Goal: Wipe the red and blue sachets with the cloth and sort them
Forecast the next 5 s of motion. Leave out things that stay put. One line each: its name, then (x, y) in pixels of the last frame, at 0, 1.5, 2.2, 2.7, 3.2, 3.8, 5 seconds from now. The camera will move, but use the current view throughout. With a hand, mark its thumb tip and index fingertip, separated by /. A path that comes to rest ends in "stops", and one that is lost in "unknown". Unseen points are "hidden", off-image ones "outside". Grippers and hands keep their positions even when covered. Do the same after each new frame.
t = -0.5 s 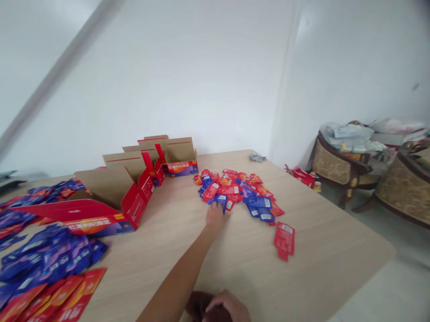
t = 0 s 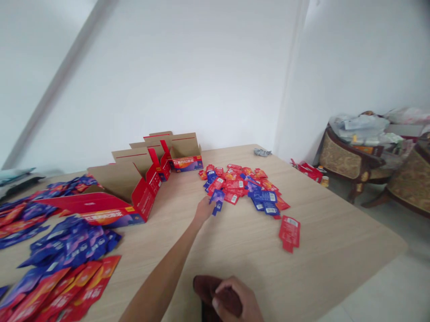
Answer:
brown cloth: (216, 298) outside outside (173, 283) (177, 268) (172, 301) (239, 275)
blue sachet: (216, 201) (185, 302) (185, 303) outside outside outside outside
left hand: (219, 201)/(216, 200) outside outside outside outside outside outside
right hand: (216, 303)/(217, 297) outside outside (175, 299)/(171, 292) (183, 273)/(179, 270) (177, 307)/(173, 304) (240, 272)/(248, 265)

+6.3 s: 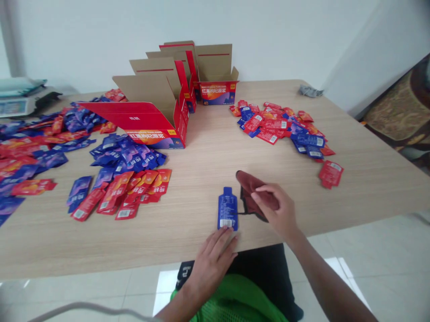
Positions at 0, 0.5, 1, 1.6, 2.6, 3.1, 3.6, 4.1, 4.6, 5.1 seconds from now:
brown cloth: (254, 194) (225, 180) (217, 187) (213, 194) (225, 169) (275, 197) (279, 197) (275, 196) (224, 202) (210, 230)
blue sachet: (228, 211) (226, 214) (226, 214) (225, 216) (225, 213) (228, 213) (228, 203) (233, 214) (230, 221) (236, 206)
left hand: (233, 254)/(237, 240) (236, 256)/(235, 241) (237, 257)/(233, 240) (237, 257)/(233, 240) (238, 262)/(234, 240) (231, 202)/(222, 190) (237, 204)/(239, 202) (227, 253)/(232, 239) (231, 259)/(231, 242) (230, 257)/(230, 245)
right hand: (254, 200)/(256, 195) (229, 184)/(226, 182) (223, 192)/(220, 191) (218, 197)/(216, 195) (227, 174)/(226, 170) (276, 195)/(282, 191) (280, 195)/(286, 191) (276, 193)/(281, 189) (229, 208)/(226, 206) (218, 231)/(212, 228)

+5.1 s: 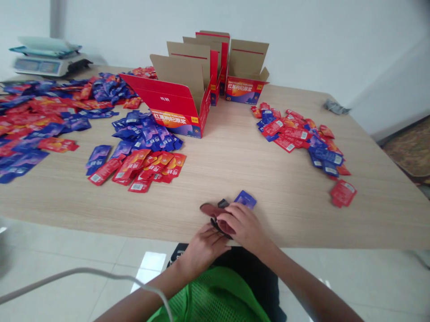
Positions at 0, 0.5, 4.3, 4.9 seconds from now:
brown cloth: (218, 217) (261, 175) (275, 206) (274, 207)
left hand: (231, 247)/(233, 237) (231, 246)/(235, 234) (226, 174)/(220, 183) (287, 154)/(291, 145)
right hand: (225, 221)/(221, 217) (259, 179)/(260, 174) (280, 205)/(282, 202) (275, 209)/(271, 206)

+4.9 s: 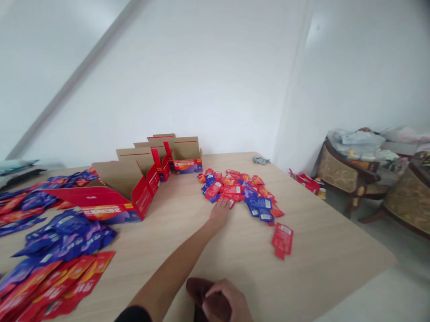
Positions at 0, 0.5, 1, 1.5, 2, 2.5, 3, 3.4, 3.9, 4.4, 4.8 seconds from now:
brown cloth: (207, 301) (208, 298) (208, 314) (214, 306) (209, 293) outside outside (155, 277) outside (182, 256) (207, 292)
red sachet: (229, 202) (229, 203) (206, 222) outside outside outside (157, 318) outside outside outside outside
left hand: (231, 213)/(232, 204) (233, 208)/(232, 202) (201, 216)/(204, 224) outside/(149, 301) outside outside outside outside outside outside outside
right hand: (205, 303)/(206, 300) (207, 303)/(207, 298) (209, 301)/(211, 299) (215, 299)/(221, 289) (208, 285)/(217, 276) outside outside (160, 279)/(157, 276) outside (182, 260)/(185, 251) (207, 294)/(217, 285)

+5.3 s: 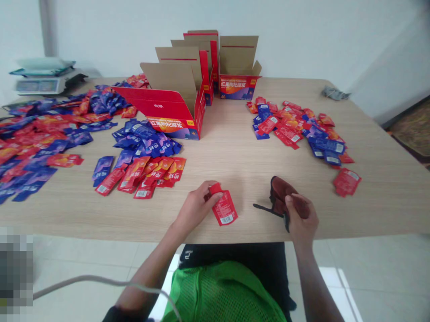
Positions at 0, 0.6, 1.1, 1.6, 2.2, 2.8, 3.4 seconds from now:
brown cloth: (284, 198) (278, 199) (210, 216) (223, 174) (224, 172) (219, 193) (216, 219)
red sachet: (223, 205) (225, 198) (228, 198) (227, 209) (227, 208) (226, 214) (229, 200)
left hand: (219, 195)/(219, 188) (233, 235)/(233, 218) (232, 249)/(230, 233) (221, 243)/(231, 230) (218, 241)/(231, 229) (220, 242)/(231, 229) (221, 243)/(229, 238)
right hand: (288, 199)/(293, 195) (281, 198)/(285, 194) (217, 220)/(213, 218) (225, 181)/(222, 176) (227, 176)/(223, 173) (225, 198)/(220, 194) (222, 224)/(217, 221)

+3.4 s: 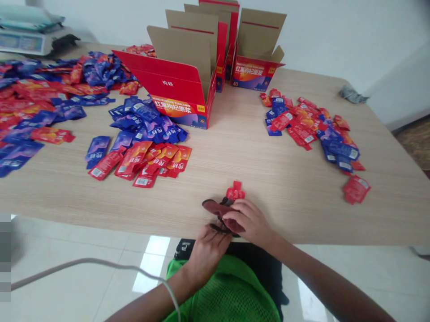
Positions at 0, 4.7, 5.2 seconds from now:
brown cloth: (223, 216) (285, 202) (282, 217)
left hand: (225, 240)/(233, 236) (174, 178)/(174, 180) (327, 182)/(324, 180)
right hand: (229, 222)/(224, 218) (288, 202)/(288, 197) (279, 214)/(277, 209)

